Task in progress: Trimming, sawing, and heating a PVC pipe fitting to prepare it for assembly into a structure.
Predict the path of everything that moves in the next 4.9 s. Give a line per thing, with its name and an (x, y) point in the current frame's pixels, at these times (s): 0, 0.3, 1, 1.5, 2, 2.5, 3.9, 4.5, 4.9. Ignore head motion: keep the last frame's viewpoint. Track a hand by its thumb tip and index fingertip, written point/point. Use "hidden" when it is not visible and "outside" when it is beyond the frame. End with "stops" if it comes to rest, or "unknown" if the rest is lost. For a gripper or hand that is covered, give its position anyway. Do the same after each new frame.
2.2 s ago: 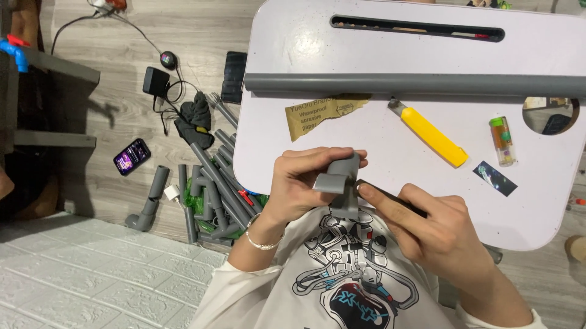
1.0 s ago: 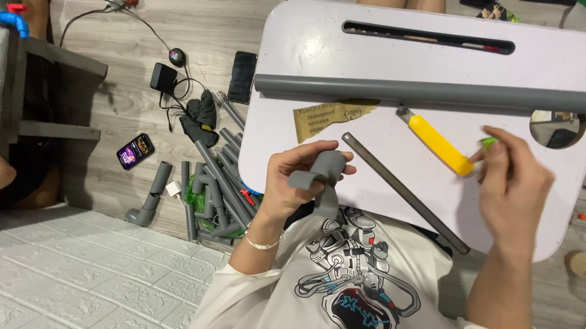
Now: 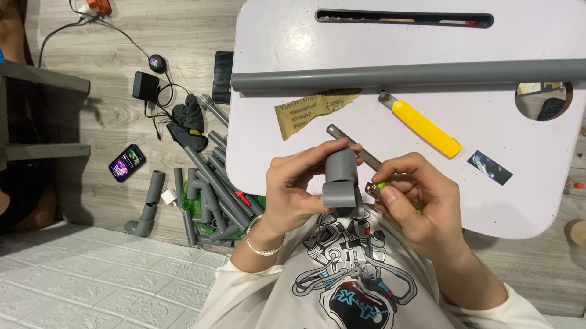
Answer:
short gray PVC pipe fitting: (341, 166) (343, 166) (341, 164) (329, 152) (320, 168) (333, 185) (344, 188) (337, 179) (332, 173)
curved gray PVC strip: (342, 198) (343, 198) (342, 196) (326, 178) (312, 191) (315, 203) (332, 211) (334, 208) (333, 203)
hacksaw blade: (374, 163) (374, 163) (374, 163) (374, 163) (369, 179) (342, 194) (355, 202) (347, 204) (356, 211)
green-topped lighter: (389, 196) (389, 196) (398, 178) (474, 115) (470, 118) stops
left hand: (358, 198)/(346, 142) (360, 200)/(348, 141) (359, 197)/(346, 140) (324, 179)/(332, 136) (315, 194)/(323, 151) (319, 208)/(343, 168) (331, 217)/(352, 173) (332, 218)/(343, 163) (340, 219)/(329, 153)
right hand: (388, 185)/(378, 177) (387, 188)/(377, 178) (401, 179)/(390, 160) (473, 119)/(482, 94) (366, 164)/(371, 153) (395, 202)/(391, 201) (375, 220)/(408, 212) (382, 210)/(381, 198) (379, 213)/(376, 198)

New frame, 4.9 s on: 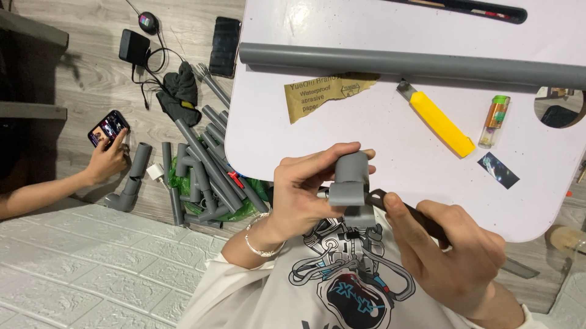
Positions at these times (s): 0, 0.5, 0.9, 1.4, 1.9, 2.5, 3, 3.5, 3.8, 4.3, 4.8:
short gray PVC pipe fitting: (352, 168) (351, 168) (352, 169) (352, 171) (354, 171) (359, 181) (362, 185) (362, 182) (363, 190) (367, 193) (365, 185)
curved gray PVC strip: (351, 201) (352, 200) (353, 201) (350, 205) (349, 204) (345, 213) (345, 216) (343, 211) (338, 215) (343, 218) (346, 212)
hacksaw blade: (441, 233) (458, 222) (463, 219) (457, 213) (464, 208) (457, 211) (459, 217) (446, 214) (447, 218) (439, 223) (449, 216)
left hand: (356, 217)/(351, 147) (359, 217)/(356, 145) (359, 218)/(356, 145) (359, 221)/(359, 150) (352, 223)/(359, 150) (348, 227)/(367, 161) (349, 230)/(370, 169) (356, 218)/(371, 165) (349, 220)/(374, 173) (355, 224)/(380, 175) (349, 228)/(378, 168)
right hand: (392, 212)/(391, 197) (395, 215)/(390, 192) (387, 210)/(384, 188) (385, 212)/(383, 189) (393, 212)/(391, 192) (385, 220)/(381, 201) (385, 209)/(378, 202) (383, 203)/(383, 197) (388, 217)/(390, 209) (377, 225)/(375, 210) (385, 219)/(376, 203)

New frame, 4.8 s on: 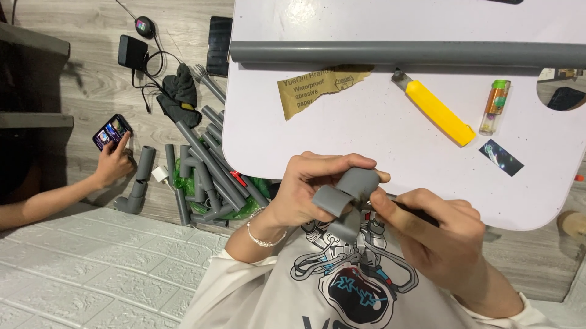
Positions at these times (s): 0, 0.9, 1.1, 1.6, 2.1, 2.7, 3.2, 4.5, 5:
short gray PVC pipe fitting: (358, 183) (365, 187) (368, 185) (368, 187) (365, 179) (362, 178) (339, 148) (348, 171) (326, 165)
curved gray PVC strip: (339, 210) (341, 212) (345, 213) (346, 210) (343, 201) (342, 199) (330, 167) (329, 194) (304, 182)
hacksaw blade: (424, 217) (428, 217) (429, 218) (434, 215) (424, 211) (429, 210) (425, 175) (422, 170) (422, 170)
left hand: (342, 227)/(370, 164) (353, 219)/(375, 166) (353, 229)/(378, 165) (352, 218)/(379, 169) (354, 207)/(377, 163) (354, 203)/(374, 163) (338, 160)/(345, 124) (340, 194)/(357, 149) (314, 178)/(333, 140)
right hand: (382, 216)/(371, 200) (385, 213)/(384, 199) (386, 214)/(383, 202) (390, 214)/(392, 202) (378, 203)/(381, 201) (378, 198)/(385, 202) (372, 146)/(356, 124) (383, 202)/(381, 194) unknown

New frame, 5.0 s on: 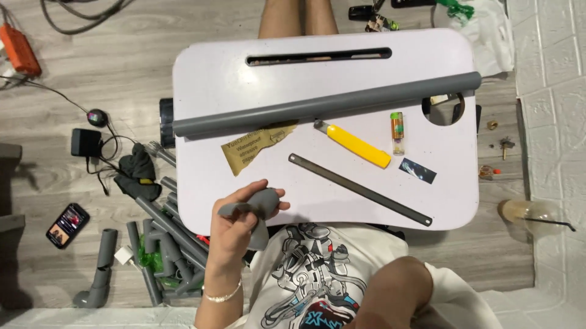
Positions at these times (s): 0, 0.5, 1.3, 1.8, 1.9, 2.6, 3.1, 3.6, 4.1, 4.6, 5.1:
short gray PVC pipe fitting: (265, 202) (259, 194) (274, 198) (279, 196) (279, 193) (283, 184) (284, 184) (257, 191) (251, 193) (263, 180) (254, 183)
curved gray PVC strip: (248, 221) (249, 213) (265, 215) (269, 214) (269, 211) (295, 203) (296, 202) (245, 205) (227, 205) (237, 175) (256, 156)
left hand: (254, 215)/(268, 179) (253, 207)/(261, 171) (273, 213)/(277, 179) (283, 208)/(285, 172) (281, 204)/(281, 170) (293, 202)/(282, 165) (291, 205)/(279, 165) (246, 207)/(256, 172) (226, 205)/(260, 166) (230, 174)/(266, 155) (252, 165)/(261, 185)

